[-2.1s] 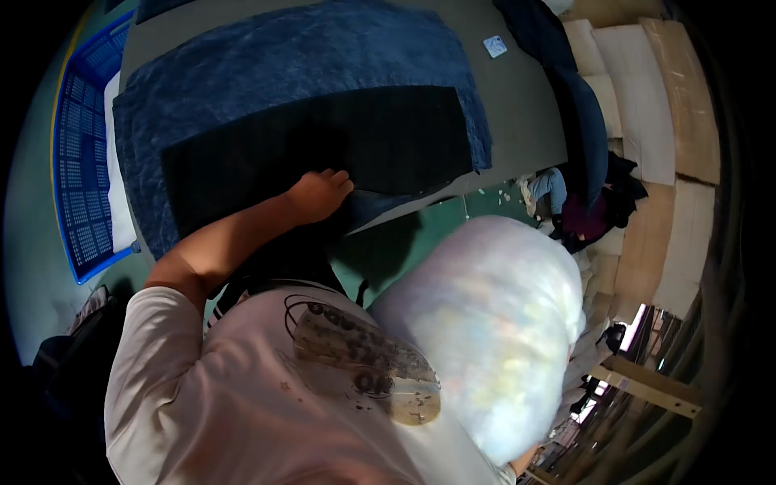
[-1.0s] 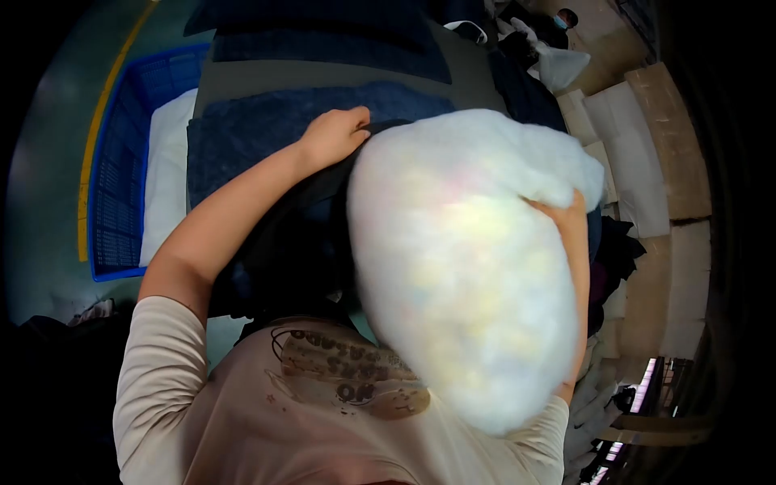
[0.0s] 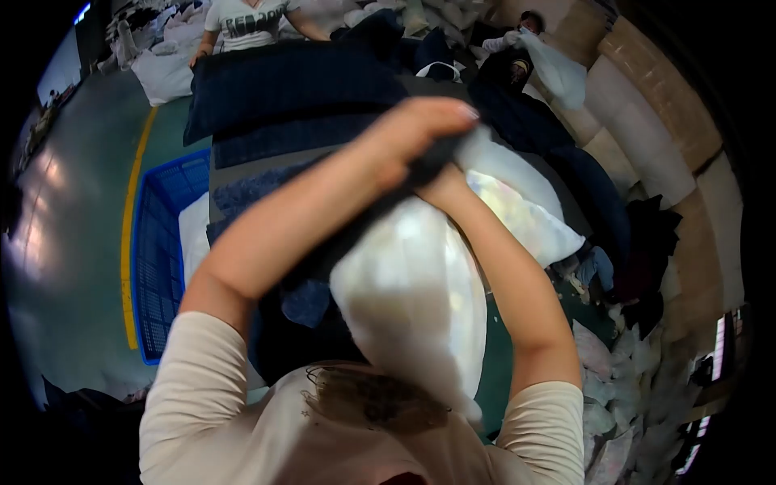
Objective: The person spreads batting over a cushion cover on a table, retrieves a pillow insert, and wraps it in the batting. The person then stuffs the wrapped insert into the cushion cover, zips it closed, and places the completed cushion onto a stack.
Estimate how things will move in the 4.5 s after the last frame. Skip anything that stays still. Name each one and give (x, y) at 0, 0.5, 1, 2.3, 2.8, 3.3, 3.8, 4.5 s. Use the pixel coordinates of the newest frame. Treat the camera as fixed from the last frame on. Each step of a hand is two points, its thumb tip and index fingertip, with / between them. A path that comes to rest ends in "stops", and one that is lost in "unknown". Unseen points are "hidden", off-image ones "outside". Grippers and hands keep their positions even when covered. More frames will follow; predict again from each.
pillow insert wrapped in white batting: (436, 261) (481, 248) (484, 256) (459, 291) (466, 287) (442, 307) (421, 323) (324, 363)
blue and black cushion cover: (333, 236) (378, 191) (373, 213) (468, 222) (525, 214) (483, 228) (417, 228) (370, 250)
left hand: (479, 132)/(485, 143) (471, 232)/(478, 225) (472, 254)/(472, 243) (468, 285)/(479, 272) (562, 259)/(567, 253) (454, 274)/(467, 237) (378, 271)/(345, 235) (266, 354)/(270, 358)
right hand: (396, 177)/(401, 159) (414, 244)/(403, 214) (368, 254)/(364, 223) (537, 247)/(533, 242) (537, 279)/(539, 263) (527, 253)/(516, 245) (516, 223)/(504, 216) (378, 366)/(367, 371)

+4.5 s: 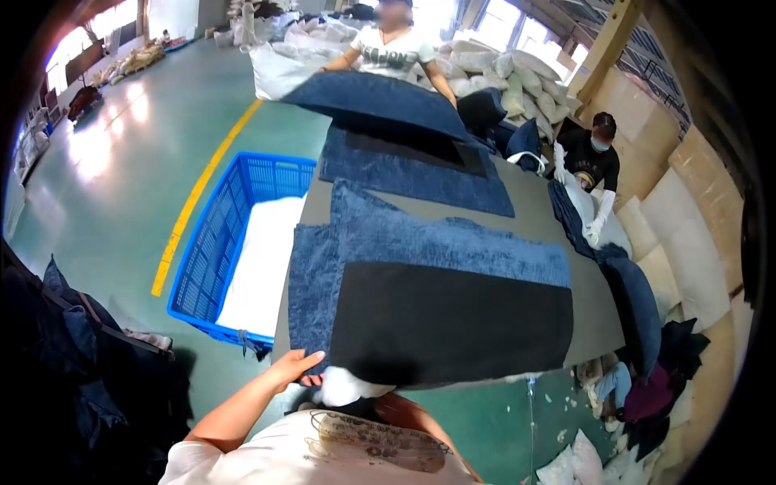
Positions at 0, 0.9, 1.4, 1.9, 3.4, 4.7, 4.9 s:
pillow insert wrapped in white batting: (352, 386) (501, 373) (457, 348) (457, 348) (457, 348) (472, 360) (478, 358)
blue and black cushion cover: (443, 297) (433, 315) (480, 303) (519, 286) (517, 297) (477, 306) (490, 309)
left hand: (321, 351)/(319, 356) (337, 365)/(312, 360) (424, 284)/(437, 254) (489, 309)/(497, 299) (471, 393)/(484, 370) (400, 382)/(399, 349) (398, 385)/(391, 355)
right hand: (407, 402)/(395, 404) (338, 331)/(325, 328) (508, 375)/(506, 374) (552, 324)/(541, 331) (550, 337)/(551, 330) (529, 340)/(511, 326) (533, 342)/(514, 329)

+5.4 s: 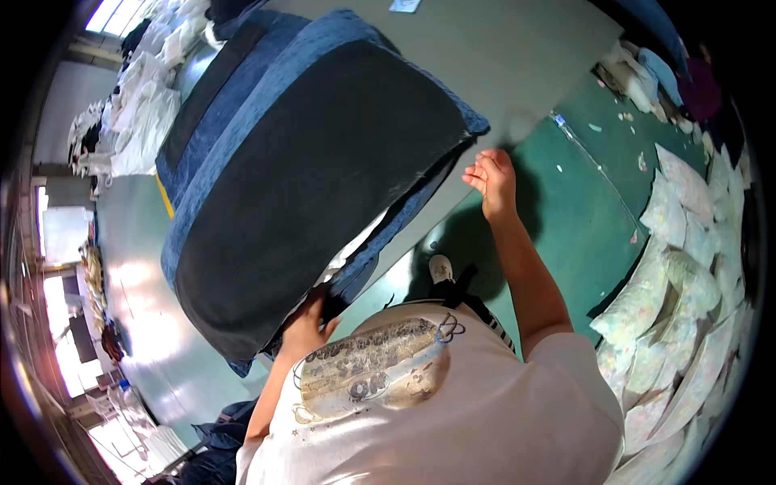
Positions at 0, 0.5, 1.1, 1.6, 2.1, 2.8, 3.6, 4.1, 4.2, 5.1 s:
pillow insert wrapped in white batting: (354, 246) (380, 245) (462, 240) (462, 240) hidden hidden hidden hidden hidden hidden
blue and black cushion cover: (315, 176) (348, 139) (363, 114) (352, 114) (268, 191) (225, 294) (199, 345) (200, 355) (198, 359) (199, 351)
left hand: (336, 330)/(316, 293) (440, 203)/(444, 176) (491, 102)/(499, 89) (499, 104)/(483, 90) (347, 267)/(323, 228) (277, 313)/(281, 295) (243, 366)/(217, 354) (247, 382)/(243, 379) (242, 379)/(250, 376) (232, 363)/(231, 357)
right hand: (478, 159)/(477, 155) (451, 149)/(451, 128) (510, 158)/(489, 147) (442, 182)/(447, 183) (340, 264)/(341, 260) (303, 315)/(308, 314) (263, 361)/(269, 360) (257, 367)/(261, 363) (254, 366)/(256, 363) (243, 364)/(246, 365)

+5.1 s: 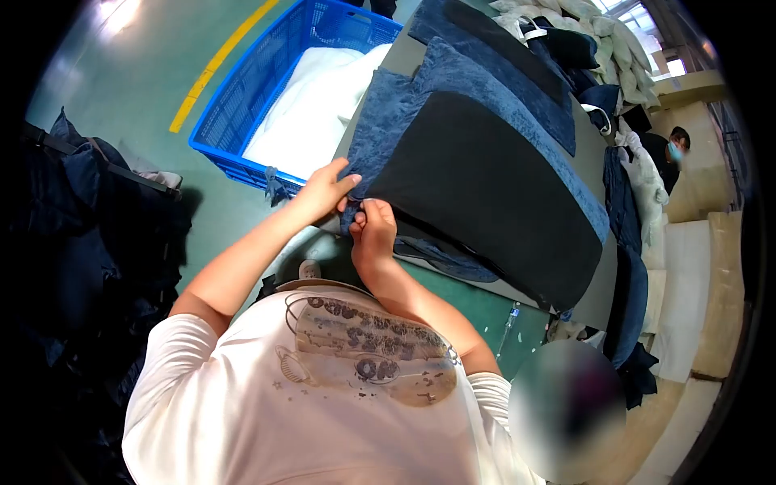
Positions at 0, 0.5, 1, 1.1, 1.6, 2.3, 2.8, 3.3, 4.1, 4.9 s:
blue and black cushion cover: (485, 182) (489, 177) (510, 183) (515, 182) (486, 172) (161, 439) outside hidden hidden hidden
left hand: (357, 179)/(353, 169) (375, 202)/(384, 165) (366, 183)/(364, 139) (363, 180)/(336, 146) (391, 189)/(407, 182) (233, 471)/(218, 450) outside unknown
right hand: (367, 200)/(367, 203) (513, 246)/(512, 244) (596, 250)/(598, 255) (602, 244)/(599, 250) (600, 188)/(582, 183) (401, 296)/(351, 259) outside unknown

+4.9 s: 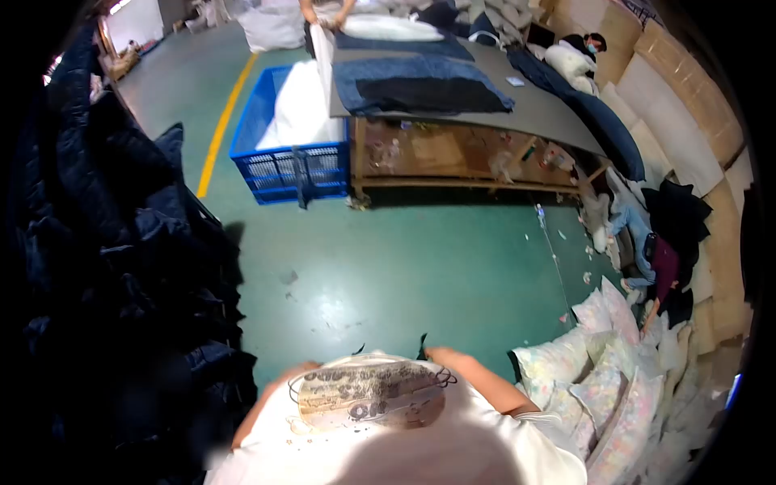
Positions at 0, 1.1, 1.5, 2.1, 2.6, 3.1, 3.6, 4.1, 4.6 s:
left hand: (320, 386)/(319, 368) (341, 94)/(340, 99) (348, 81)/(354, 94) (357, 74)/(353, 74) (333, 89)/(324, 95) (325, 78)/(323, 93) (326, 80)/(328, 92) (315, 80)/(315, 84) (327, 48)/(324, 48)
right hand: (423, 363)/(423, 354) (484, 163)/(485, 167) (513, 100)/(517, 101) (499, 88)/(500, 94) (497, 90)/(497, 94) (472, 55)/(468, 58) (462, 64)/(465, 76) (450, 60)/(442, 67) (481, 51)/(482, 54)

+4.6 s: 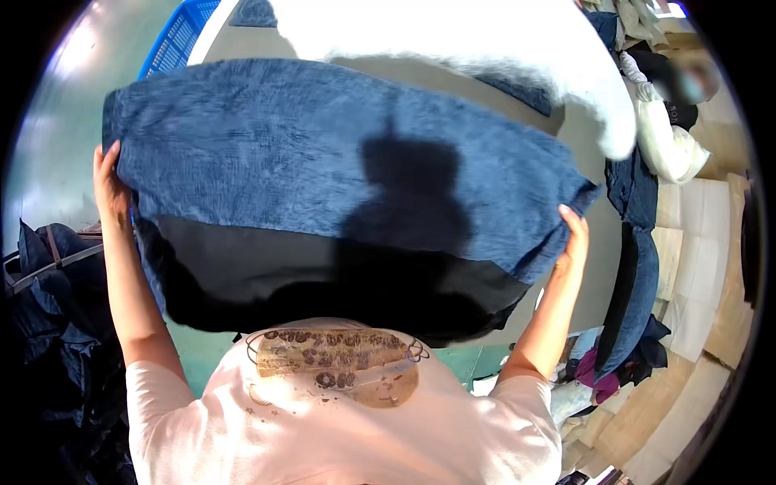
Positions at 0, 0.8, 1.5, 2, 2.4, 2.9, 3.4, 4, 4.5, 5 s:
blue and black cushion cover: (339, 206) (347, 195) (345, 210) (323, 208) (302, 201) (261, 204) (303, 194) stops
white batting sheet: (211, 34) (211, 34) (211, 34) (211, 34) (211, 34) (211, 34) (211, 34) (217, 120) (235, 127) (231, 124)
left hand: (120, 142)/(117, 141) (166, 111)/(164, 111) (165, 214)/(155, 210) (167, 236)/(147, 232) (167, 269)/(151, 254) (159, 278)/(154, 255) (193, 214)/(183, 184) (238, 132)/(232, 98) (267, 96)/(271, 71) (269, 111)/(273, 105)
right hand: (561, 207)/(560, 196) (533, 197)/(527, 205) (505, 301)/(509, 293) (515, 235)/(528, 219) (444, 114)/(448, 105) (223, 126)/(226, 98) (193, 153)/(201, 115) (199, 154)/(211, 115) unknown

